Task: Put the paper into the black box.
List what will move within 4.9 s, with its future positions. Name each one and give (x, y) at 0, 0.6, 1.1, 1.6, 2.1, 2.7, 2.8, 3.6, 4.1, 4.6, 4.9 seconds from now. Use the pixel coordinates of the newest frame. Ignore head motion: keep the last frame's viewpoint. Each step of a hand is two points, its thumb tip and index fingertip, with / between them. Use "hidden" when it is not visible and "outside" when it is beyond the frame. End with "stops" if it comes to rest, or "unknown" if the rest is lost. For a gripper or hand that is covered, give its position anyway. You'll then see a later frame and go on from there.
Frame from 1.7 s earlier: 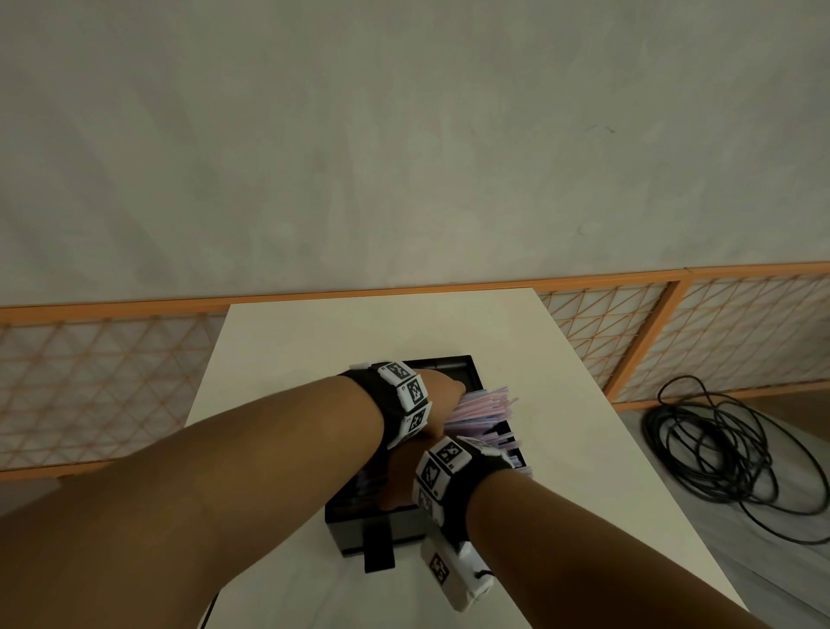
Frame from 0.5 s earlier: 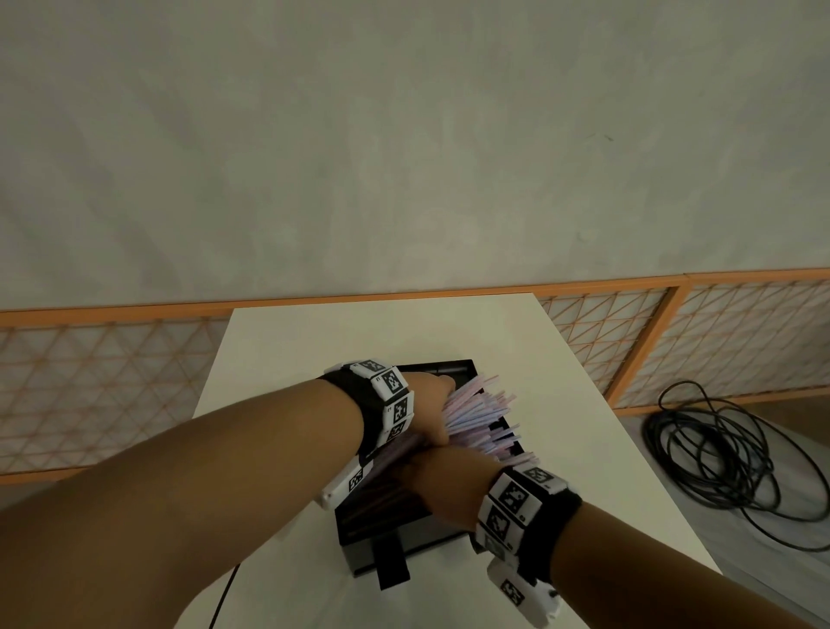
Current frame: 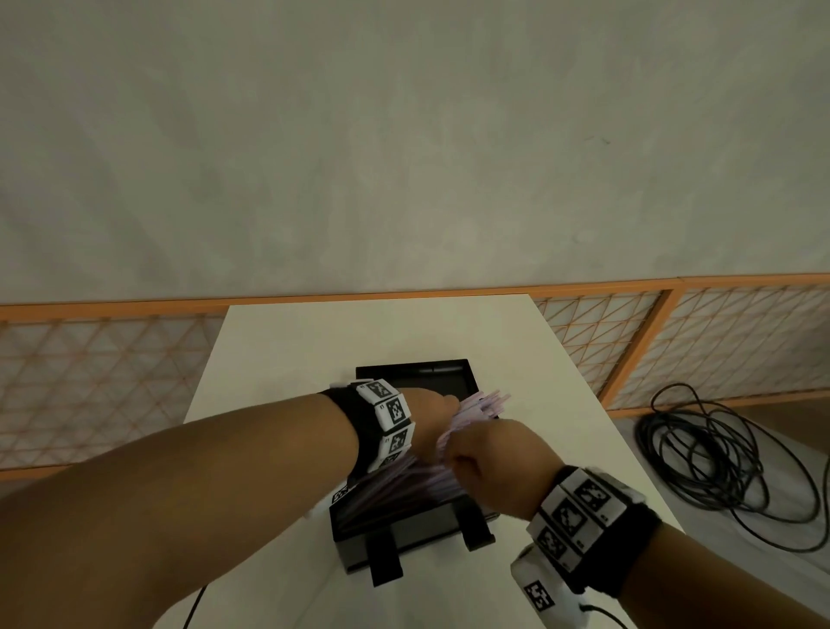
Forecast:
bundle of pink and purple paper straws: (428, 464) (467, 443) (472, 426) (470, 420) (467, 415) (463, 413) (464, 417) (464, 421) (470, 425) stops
left hand: (426, 466)/(441, 418) (430, 443)/(444, 416) (441, 443)/(440, 421) (435, 434)/(441, 415) (438, 441)/(447, 409) (439, 437)/(442, 411) (438, 441)/(443, 418) (438, 439)/(450, 415) (447, 448)/(447, 421) (447, 440)/(446, 418) (444, 432)/(436, 427)
right hand: (458, 462)/(453, 482) (414, 549)/(405, 505) (404, 548)/(391, 489) (407, 534)/(398, 475) (404, 542)/(392, 481) (404, 525)/(409, 478) (405, 532)/(407, 481) (394, 541)/(390, 463) (411, 512)/(393, 484) (430, 504)/(409, 495) (429, 493)/(406, 491)

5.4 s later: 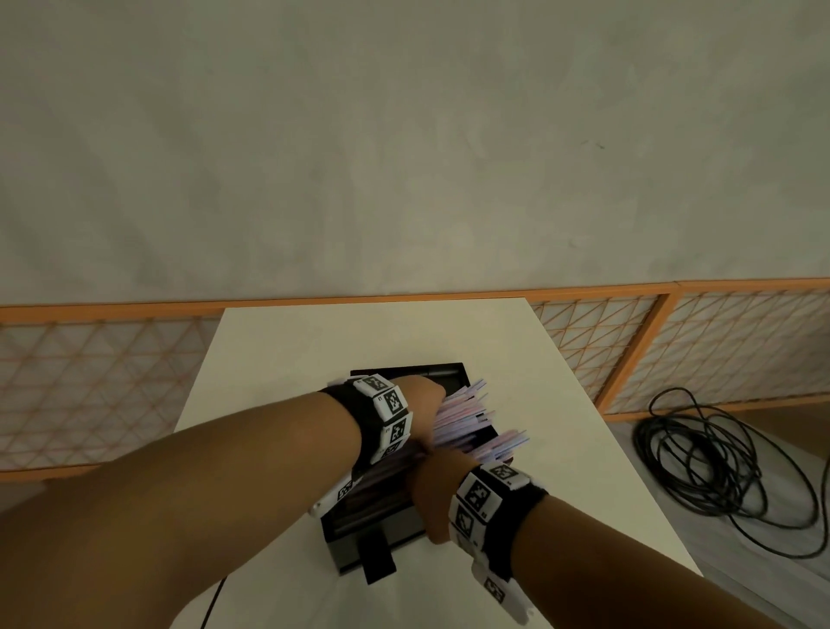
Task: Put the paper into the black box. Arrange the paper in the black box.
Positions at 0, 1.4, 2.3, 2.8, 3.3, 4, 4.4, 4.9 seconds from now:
bundle of pink and purple paper straws: (451, 423) (443, 430) (432, 460) (418, 466) (437, 426) (399, 470) (400, 465) (397, 462)
left hand: (427, 448)/(423, 422) (420, 440)/(430, 394) (434, 471)/(432, 405) (401, 470)/(404, 442) (405, 437)/(404, 425) (357, 442)/(350, 431) (335, 464)/(345, 441) (280, 491)/(287, 463)
right hand: (440, 535)/(440, 518) (388, 508)/(397, 506) (483, 404)/(494, 371) (432, 446)/(429, 441) (431, 482)/(422, 476) (432, 419)/(415, 411) (422, 411)/(421, 411) (488, 419)/(472, 397)

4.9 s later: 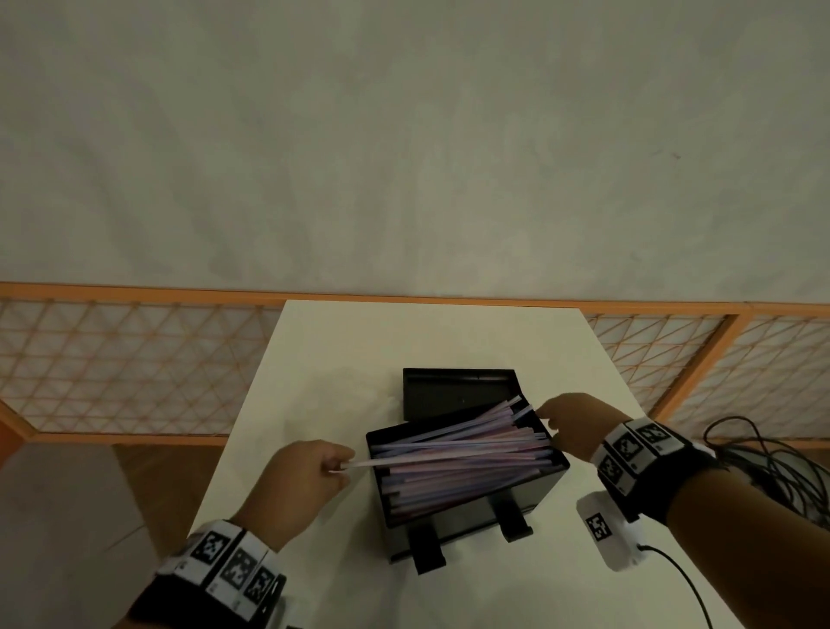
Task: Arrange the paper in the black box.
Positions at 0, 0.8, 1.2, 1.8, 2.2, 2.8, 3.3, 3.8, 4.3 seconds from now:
bundle of pink and purple paper straws: (456, 460) (457, 462) (462, 458) (458, 460) (458, 460) (458, 459) (462, 462) (473, 443) (469, 441)
left hand: (346, 475)/(352, 450) (365, 439)/(374, 448) (392, 459)/(391, 458) (394, 472)/(398, 463) (401, 468)/(406, 454) (397, 463)/(411, 443) (400, 461)/(416, 442) (397, 441)/(409, 433) (402, 430)/(412, 427)
right hand: (550, 428)/(532, 404) (543, 446)/(551, 444) (518, 440)/(523, 396) (517, 495)/(502, 413) (496, 469)/(483, 397) (511, 497)/(496, 433) (526, 512)/(497, 433) (444, 538)/(441, 511) (418, 511)/(412, 480)

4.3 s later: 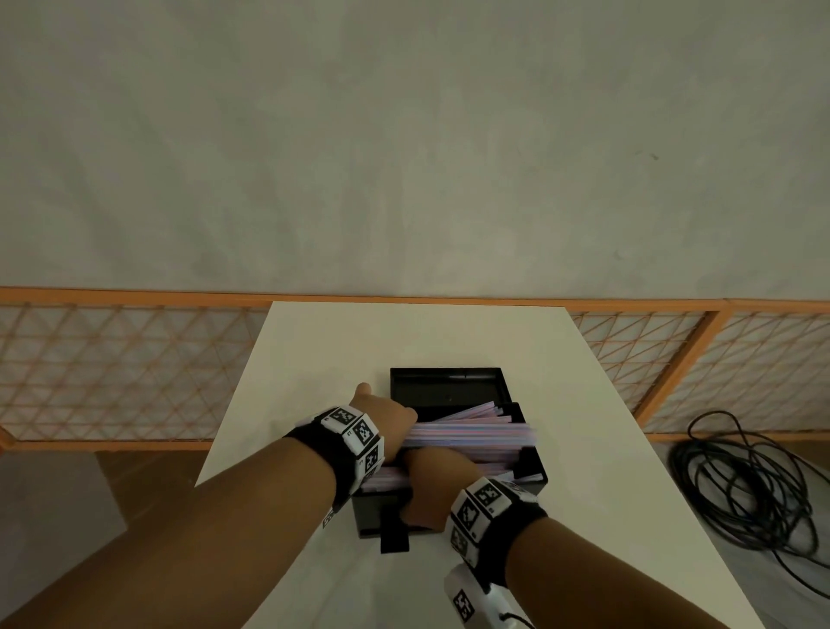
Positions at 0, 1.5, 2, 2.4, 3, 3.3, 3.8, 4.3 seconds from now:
bundle of pink and purple paper straws: (454, 438) (448, 442) (448, 434) (429, 448) stops
left hand: (387, 428)/(397, 426) (387, 456)/(406, 436) (404, 462)/(396, 449) (333, 422)/(339, 417) (316, 455)/(318, 421) (321, 447)/(321, 415) (318, 425)/(327, 419) (340, 398)/(367, 441)
right hand: (404, 509)/(398, 478) (374, 496)/(389, 456) (419, 452)/(431, 450) (446, 424)/(443, 435) (531, 437)/(508, 446) (535, 432)/(506, 444) (536, 420)/(506, 441) (534, 398)/(499, 448)

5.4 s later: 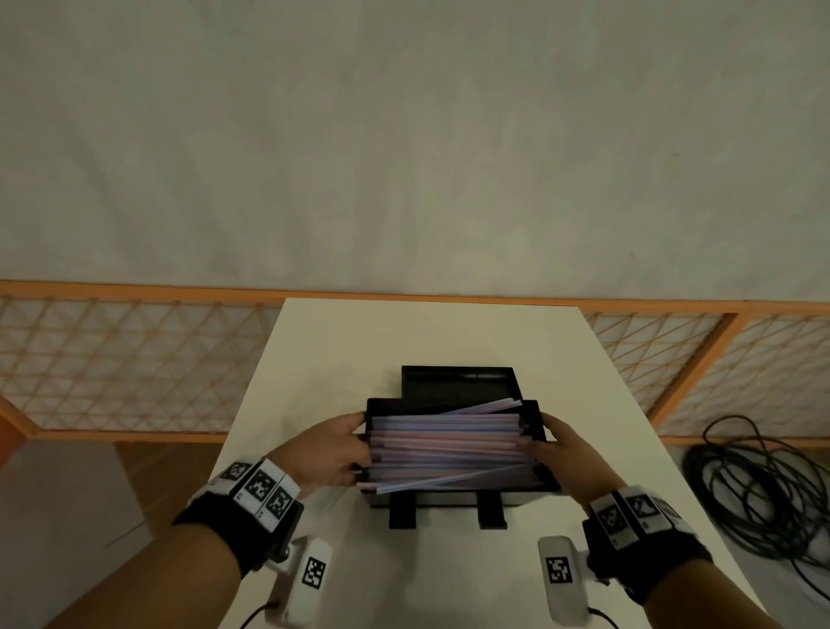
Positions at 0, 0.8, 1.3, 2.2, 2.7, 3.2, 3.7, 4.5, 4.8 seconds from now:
bundle of pink and purple paper straws: (447, 450) (432, 443) (430, 445) (454, 443) (454, 443) (454, 443) (458, 441) (440, 431) (440, 431)
black box with two latches: (454, 467) (450, 471) (450, 471) (450, 471) (450, 471) (450, 471) (450, 471) (446, 453) (446, 447)
single pale purple paper straw: (482, 407) (482, 407) (482, 407) (474, 402) (467, 399) (495, 363) hidden hidden hidden
left hand: (374, 470)/(400, 425) (378, 474)/(392, 461) (390, 451)/(399, 432) (437, 401)/(437, 394) (451, 395)/(453, 379) (456, 387)/(460, 393) (439, 438)/(442, 412) (353, 446)/(373, 423) (352, 466)/(361, 442)
right hand: (516, 440)/(522, 414) (462, 457)/(447, 457) (468, 437)/(449, 430) (511, 400)/(489, 382) (496, 384)/(477, 382) (524, 358)/(507, 350) (527, 397)/(513, 387) (535, 455)/(522, 448) (536, 440)/(506, 406)

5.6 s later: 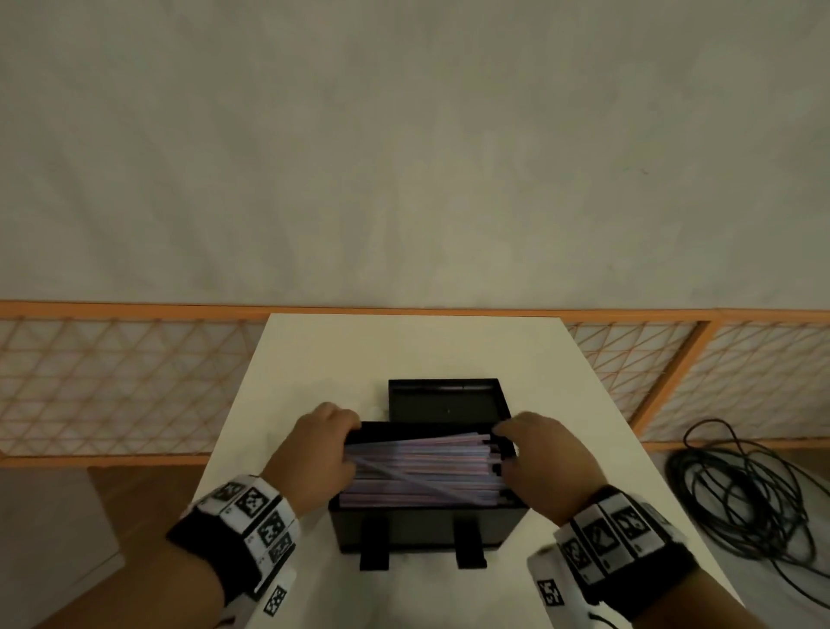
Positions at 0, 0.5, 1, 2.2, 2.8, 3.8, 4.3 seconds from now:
bundle of pink and purple paper straws: (421, 472) (423, 472) (445, 446) (473, 451) (457, 456) (422, 470) (419, 467)
left hand: (350, 455)/(360, 429) (373, 491)/(373, 478) (384, 465)/(399, 434) (370, 443)/(367, 439) (385, 447)/(380, 444) (375, 461)/(379, 454) unknown
right hand: (507, 455)/(491, 433) (430, 479)/(446, 460) (411, 542)/(413, 519) (400, 515)/(393, 456) (385, 515)/(404, 449) (387, 525)/(412, 457) (376, 498)/(417, 450)

